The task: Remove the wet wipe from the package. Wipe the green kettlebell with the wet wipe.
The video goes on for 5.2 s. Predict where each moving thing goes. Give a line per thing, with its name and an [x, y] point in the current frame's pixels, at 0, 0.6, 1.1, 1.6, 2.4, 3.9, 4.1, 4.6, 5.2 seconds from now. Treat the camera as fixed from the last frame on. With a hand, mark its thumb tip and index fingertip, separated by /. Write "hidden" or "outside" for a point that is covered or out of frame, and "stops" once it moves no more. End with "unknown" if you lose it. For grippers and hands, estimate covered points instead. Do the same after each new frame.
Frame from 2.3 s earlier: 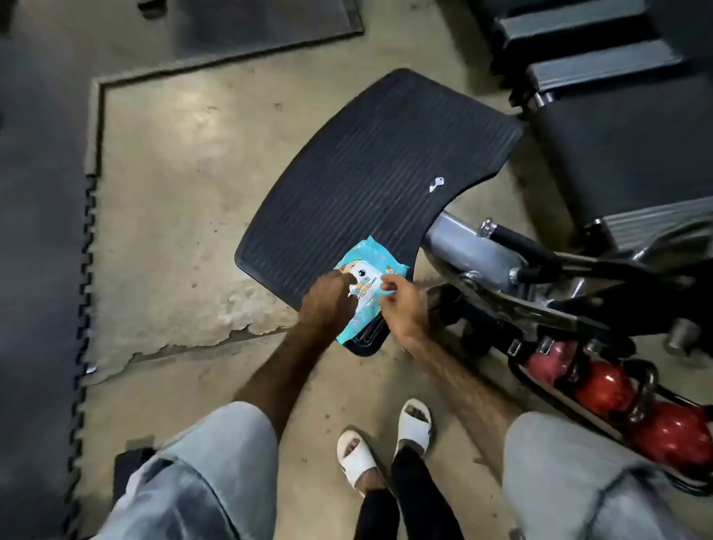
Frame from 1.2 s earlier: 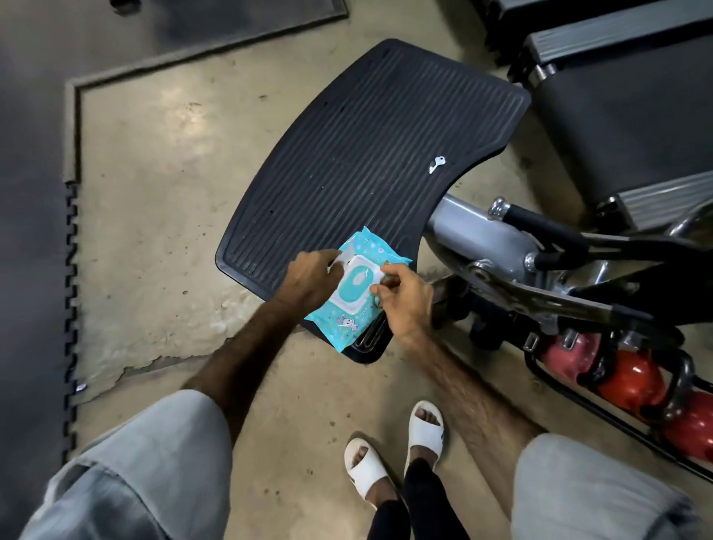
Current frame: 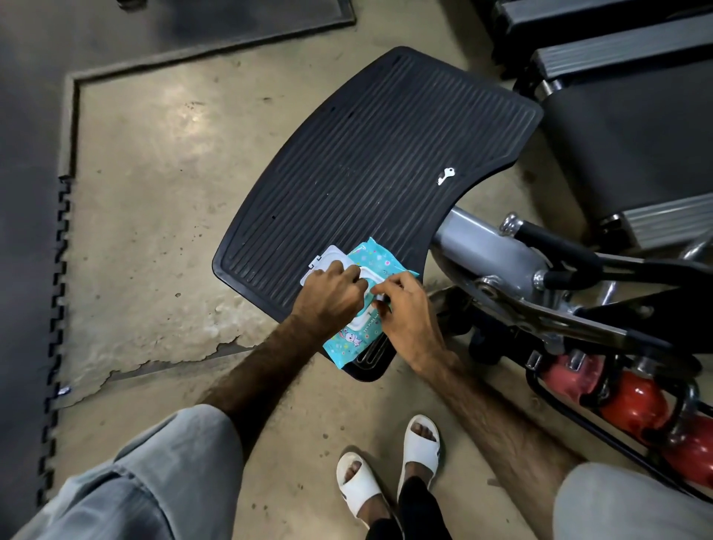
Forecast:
turquoise wet wipe package: [367, 298] [363, 300] [362, 300] [358, 302] [362, 303] [355, 308] stops
white wet wipe: hidden hidden hidden hidden [366, 292] [355, 260] [362, 275] [404, 313] outside
left hand: [357, 306]/[349, 294] [364, 289]/[355, 279] [359, 292]/[349, 288] [356, 291]/[355, 282] [364, 293]/[354, 288] [338, 249]/[333, 251] [343, 267]/[338, 259] [402, 273]/[430, 284] outside
right hand: [375, 304]/[375, 286] [372, 297]/[389, 272] [375, 309]/[369, 290] [374, 311]/[371, 294] [374, 311]/[372, 292] [380, 303]/[373, 294] [398, 265]/[390, 260] [443, 289]/[434, 255] outside/[709, 450]

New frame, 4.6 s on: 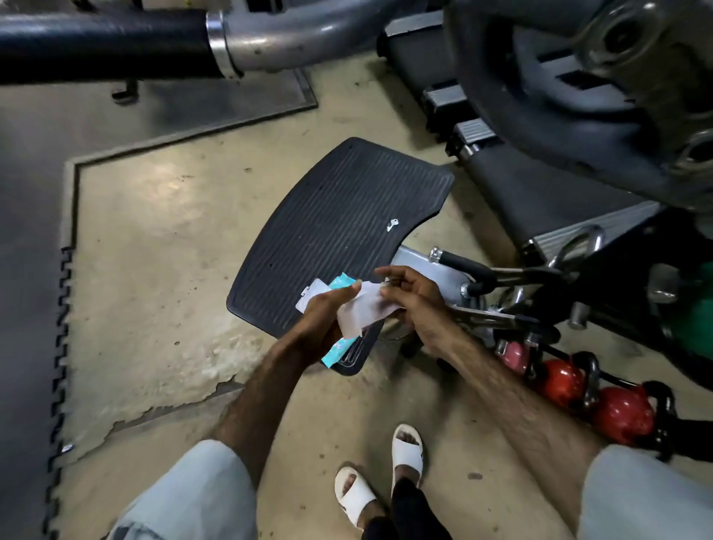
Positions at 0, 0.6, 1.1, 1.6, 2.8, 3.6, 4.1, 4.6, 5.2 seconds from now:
white wet wipe: [363, 307] [491, 349] outside outside outside outside outside outside outside
left hand: [359, 285]/[377, 291] [488, 327]/[502, 345] outside outside outside outside outside outside outside
right hand: [383, 291]/[376, 274] [492, 346]/[486, 338] outside outside outside outside outside outside outside

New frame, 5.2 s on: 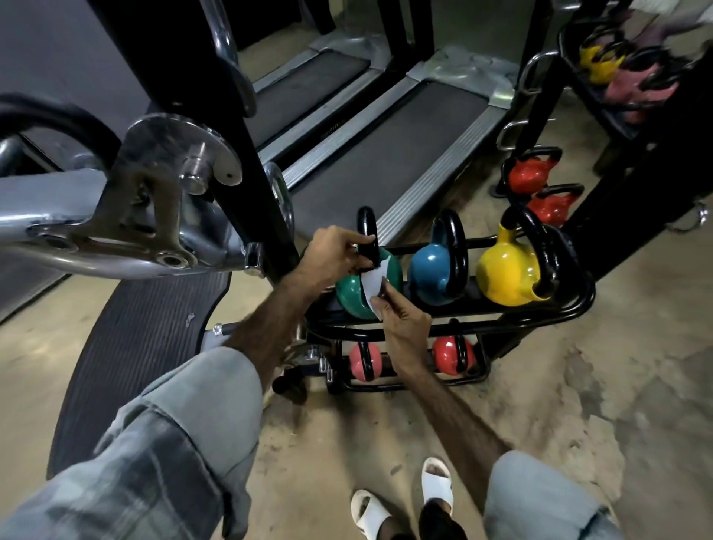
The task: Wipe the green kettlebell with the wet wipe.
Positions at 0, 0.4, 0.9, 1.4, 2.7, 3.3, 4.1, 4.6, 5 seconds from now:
white wet wipe: [374, 285] [377, 281] [380, 279] [362, 288] [368, 276] [358, 239] [356, 221] [352, 213] [347, 212]
left hand: [366, 265]/[371, 241] [370, 262]/[373, 237] [369, 263]/[375, 234] [367, 260]/[373, 233] [362, 260]/[368, 237] [369, 277]/[359, 261] [365, 273]/[367, 261] [362, 263]/[374, 244] [363, 255]/[381, 226]
right hand: [373, 300]/[383, 282] [378, 289]/[383, 275] [380, 291]/[374, 285] [374, 304]/[352, 301] [377, 297]/[370, 266] [369, 250]/[358, 238] [384, 237]/[355, 233] [372, 209]/[355, 216] [361, 200]/[362, 217]

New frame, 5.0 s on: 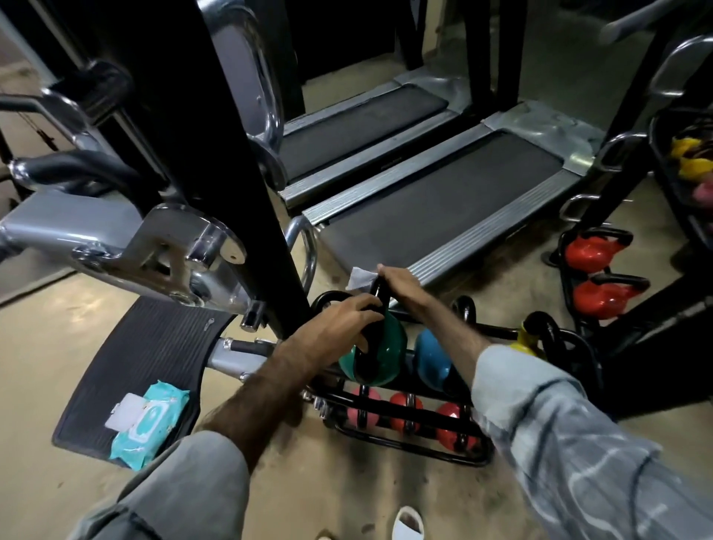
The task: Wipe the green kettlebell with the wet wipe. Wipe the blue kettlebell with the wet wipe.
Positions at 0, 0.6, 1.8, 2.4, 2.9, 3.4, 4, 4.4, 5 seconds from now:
white wet wipe: [362, 278] [387, 305] [367, 278] [378, 273] [388, 303] [393, 356] [464, 357] [462, 349] [462, 367]
left hand: [360, 333]/[385, 308] [365, 338]/[382, 305] [361, 340]/[378, 309] [360, 337]/[376, 312] [361, 340]/[378, 321] [355, 341]/[369, 317] [443, 344]/[479, 329] [464, 330]/[477, 326] [458, 332]/[471, 327]
right hand: [379, 269]/[375, 287] [390, 300]/[389, 299] [385, 278]/[364, 277] [380, 278]/[382, 277] [385, 304]/[380, 303] [398, 357]/[394, 347] [463, 376]/[463, 372] [461, 367]/[474, 358] [467, 387]/[474, 372]

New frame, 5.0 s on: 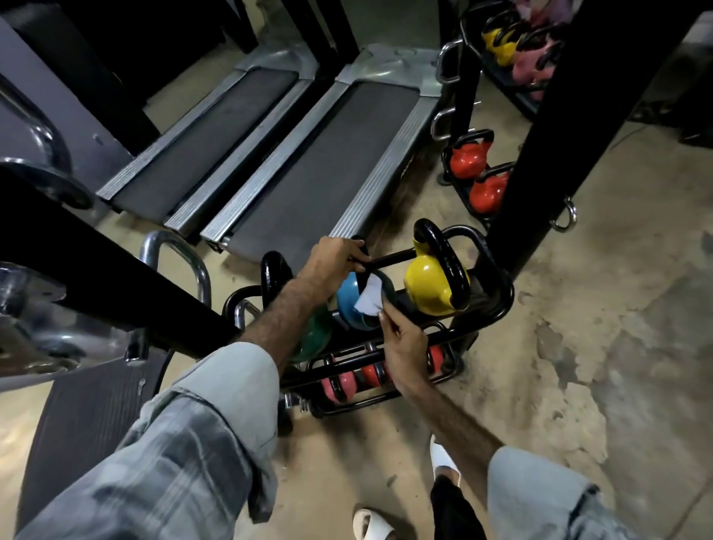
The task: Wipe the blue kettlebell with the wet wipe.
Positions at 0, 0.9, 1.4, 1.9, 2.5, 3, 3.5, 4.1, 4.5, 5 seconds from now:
white wet wipe: [370, 296] [367, 294] [371, 310] [357, 335] [362, 330] [364, 258] [346, 255] [348, 264] [343, 251] [342, 277]
left hand: [353, 268]/[364, 259] [358, 265]/[367, 256] [360, 256]/[362, 252] [363, 269]/[367, 256] [358, 263]/[363, 253] [371, 309]/[358, 281] [373, 303]/[359, 296] [375, 306]/[365, 299] [374, 311]/[361, 288] [364, 330]/[382, 298]
right hand: [380, 311]/[383, 296] [356, 308]/[367, 297] [375, 320]/[378, 300] [367, 332]/[370, 330] [374, 322]/[359, 316] [382, 266]/[376, 257] [358, 259]/[356, 253] [359, 264]/[353, 257] [359, 250]/[353, 244] [356, 264]/[351, 262]

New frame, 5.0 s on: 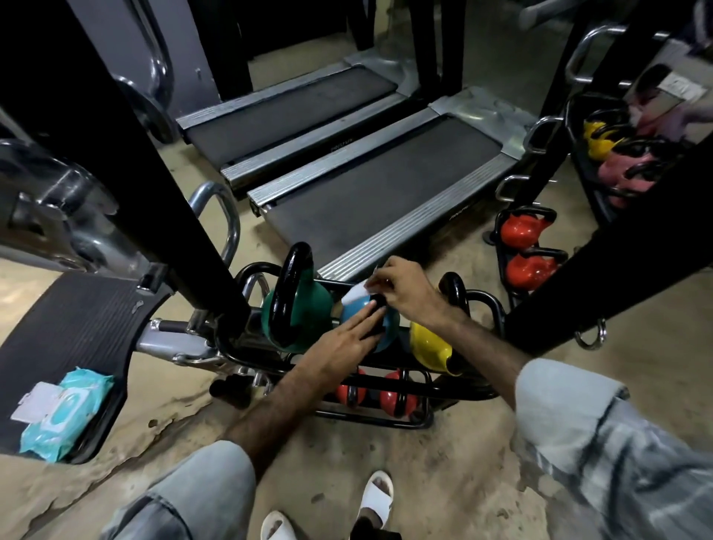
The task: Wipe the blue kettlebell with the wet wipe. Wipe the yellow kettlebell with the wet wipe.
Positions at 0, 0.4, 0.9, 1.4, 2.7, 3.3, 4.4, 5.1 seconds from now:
white wet wipe: [356, 294] [362, 288] [369, 275] [368, 278] [364, 276] [369, 278] [374, 280] [466, 328]
left hand: [355, 352]/[385, 330] [355, 341]/[385, 323] [374, 324]/[389, 294] [374, 326]/[391, 295] [375, 328]/[387, 296] [372, 326]/[388, 295] [361, 332]/[383, 309] [447, 313]/[478, 295]
right hand: [375, 289]/[370, 284] [378, 277]/[375, 273] [382, 264]/[374, 267] [366, 264]/[375, 269] [391, 270]/[385, 277] [394, 271]/[392, 275] [377, 277]/[383, 282] [478, 342]/[472, 335]

